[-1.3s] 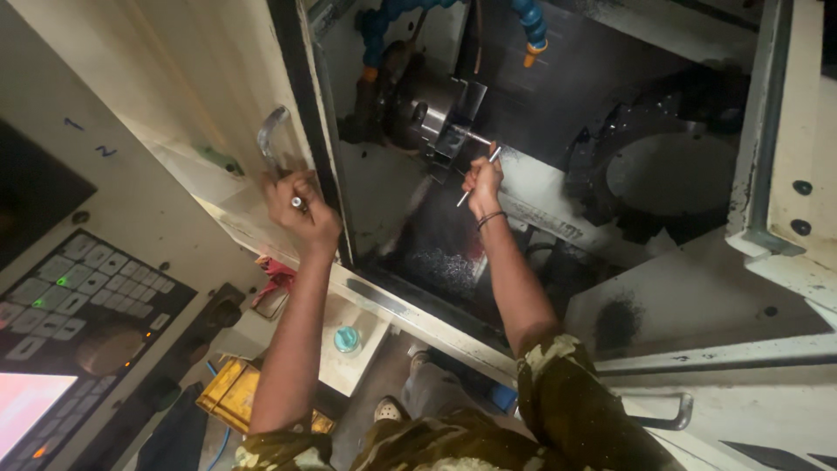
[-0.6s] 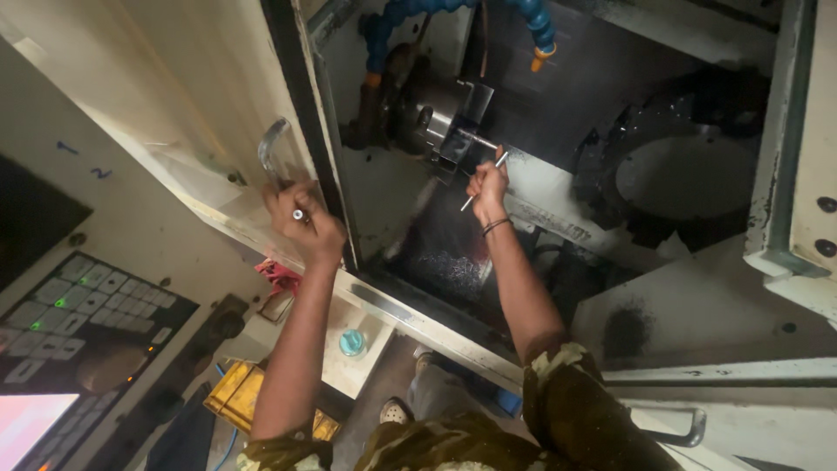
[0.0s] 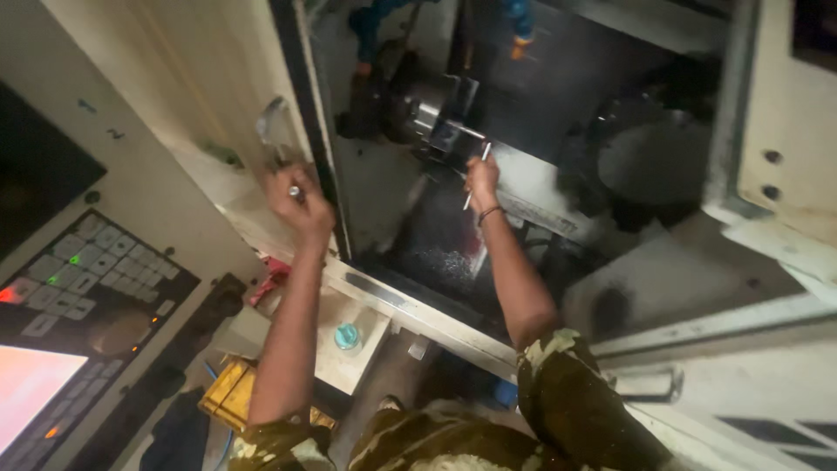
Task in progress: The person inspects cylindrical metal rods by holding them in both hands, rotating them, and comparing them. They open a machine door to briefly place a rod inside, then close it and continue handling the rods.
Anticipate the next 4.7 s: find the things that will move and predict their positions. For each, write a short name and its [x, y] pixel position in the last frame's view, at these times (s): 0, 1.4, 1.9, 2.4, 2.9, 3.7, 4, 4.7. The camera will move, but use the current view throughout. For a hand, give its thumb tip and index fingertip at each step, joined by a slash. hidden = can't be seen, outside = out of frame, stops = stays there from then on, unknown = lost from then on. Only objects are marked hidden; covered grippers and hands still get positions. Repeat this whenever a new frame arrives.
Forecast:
cream sliding machine door with windows: [196, 92] [538, 237] [568, 256] [582, 293] [594, 308] [654, 290] stops
cream sliding machine door with windows: [739, 392] outside outside outside outside outside outside outside
cylindrical steel rod: [477, 175] [643, 379] [737, 426] outside outside outside outside outside
cylindrical steel rod: [296, 192] [597, 359] [621, 371] [611, 354] [620, 356] hidden hidden hidden
left hand: [299, 172]/[305, 176] [628, 358]/[625, 362] [650, 365]/[651, 366] [639, 342]/[635, 341] [649, 343]/[646, 340] [719, 349]/[717, 356] [723, 348]/[717, 349] [696, 320]/[709, 322]
right hand: [471, 152]/[481, 128] [632, 369]/[607, 377] [729, 406]/[700, 415] outside outside outside outside outside

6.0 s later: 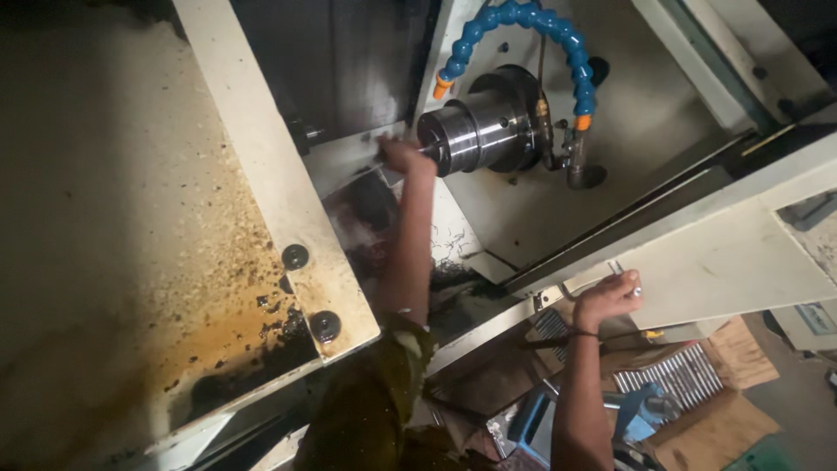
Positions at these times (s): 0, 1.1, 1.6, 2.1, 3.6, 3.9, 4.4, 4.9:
cream sliding machine door with windows: [706, 203] [705, 214] [708, 213] [703, 212] [694, 215] [693, 210] stops
cylindrical steel rod: [421, 150] [438, 200] [429, 214] hidden hidden [406, 181] [406, 182] hidden
left hand: [371, 127]/[371, 125] [410, 138]/[419, 145] [400, 132]/[412, 131] [398, 140]/[394, 141] [402, 161]/[399, 147] stops

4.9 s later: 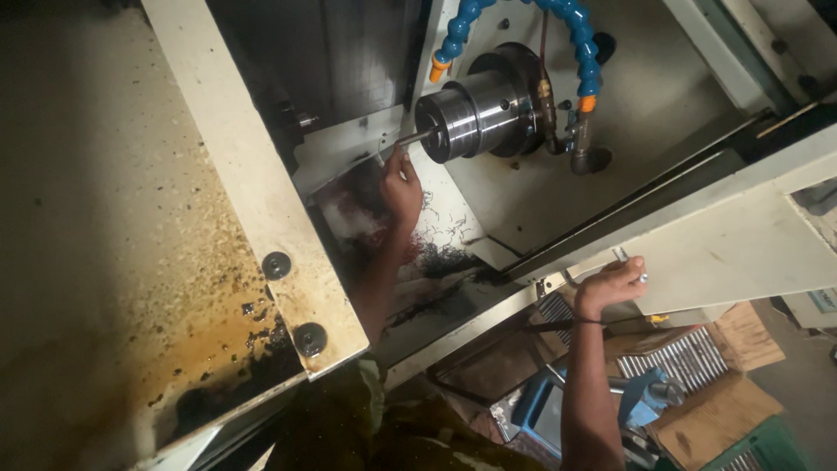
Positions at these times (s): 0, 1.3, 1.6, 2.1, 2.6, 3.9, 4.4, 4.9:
cream sliding machine door with windows: [706, 196] [724, 151] [721, 124] [597, 146] [539, 201] [463, 248] stops
cylindrical steel rod: [642, 277] [638, 266] [628, 266] [522, 268] [411, 335] outside outside outside
left hand: [405, 154]/[398, 140] [412, 189]/[399, 176] [396, 250]/[387, 237] outside [199, 429]/[232, 397] outside outside outside
right hand: [643, 257]/[620, 273] [645, 236]/[622, 258] [630, 237]/[605, 249] [517, 254]/[497, 259] [386, 323]/[383, 347] outside outside outside

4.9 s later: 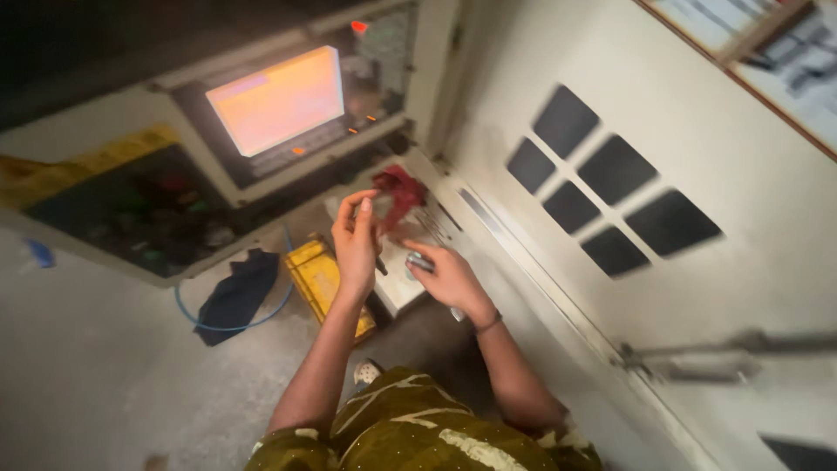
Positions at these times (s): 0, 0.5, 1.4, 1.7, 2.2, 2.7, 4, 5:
cylindrical steel rod: [424, 264] [579, 417] outside outside outside outside outside outside
cylindrical steel rod: [379, 262] [540, 410] outside outside outside outside outside outside
left hand: [368, 202]/[376, 195] [539, 328]/[556, 331] outside outside outside outside outside outside
right hand: [409, 268]/[405, 243] [553, 405]/[564, 410] outside outside outside outside outside outside

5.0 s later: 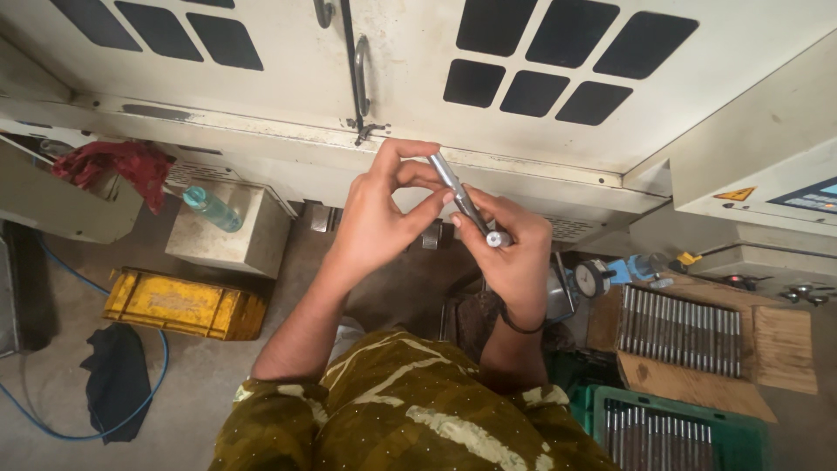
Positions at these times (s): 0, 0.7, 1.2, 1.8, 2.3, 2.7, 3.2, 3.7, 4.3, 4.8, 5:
cylindrical steel rod: [497, 239] [483, 241] [478, 240] [478, 240] [477, 240] [477, 240] [477, 240] [477, 238] [480, 235] [495, 239] [498, 238]
cylindrical steel rod: [458, 192] [446, 195] [442, 194] [443, 196] [442, 196] [442, 196] [442, 196] [442, 194] [448, 193] [444, 203] [445, 203]
left hand: [446, 196]/[430, 148] [437, 198]/[416, 154] [436, 198]/[411, 155] [434, 198]/[409, 155] [435, 200]/[410, 157] [434, 200]/[409, 158] [434, 203]/[409, 158] [432, 194]/[412, 154] [442, 199]/[417, 150] [422, 198]/[440, 163] [425, 200]/[442, 164]
right hand: [456, 219]/[465, 183] [445, 219]/[456, 185] [444, 221]/[452, 185] [444, 221]/[452, 185] [443, 222]/[451, 187] [443, 222]/[451, 186] [443, 223]/[450, 187] [446, 220]/[454, 185] [449, 216]/[460, 184] [444, 225]/[466, 213] [446, 225]/[468, 213]

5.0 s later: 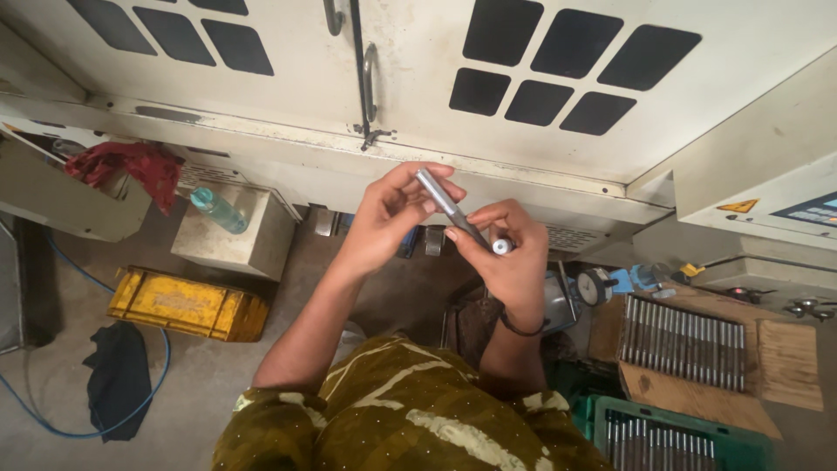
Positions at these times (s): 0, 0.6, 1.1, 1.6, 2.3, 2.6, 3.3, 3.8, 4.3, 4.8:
cylindrical steel rod: [502, 246] [484, 246] [495, 255] [500, 255] [500, 249] [498, 245] [496, 251] stops
cylindrical steel rod: [451, 209] [448, 203] [444, 208] [446, 214] [442, 217] [440, 213] [438, 217] [439, 222] [441, 224] [447, 227]
left hand: [431, 206]/[450, 171] [442, 210]/[435, 158] [437, 216]/[427, 170] [435, 218]/[427, 176] [434, 217]/[419, 184] [434, 213]/[417, 179] [437, 219]/[435, 170] [440, 215]/[435, 182] [436, 210]/[440, 188] [441, 230]/[440, 219]

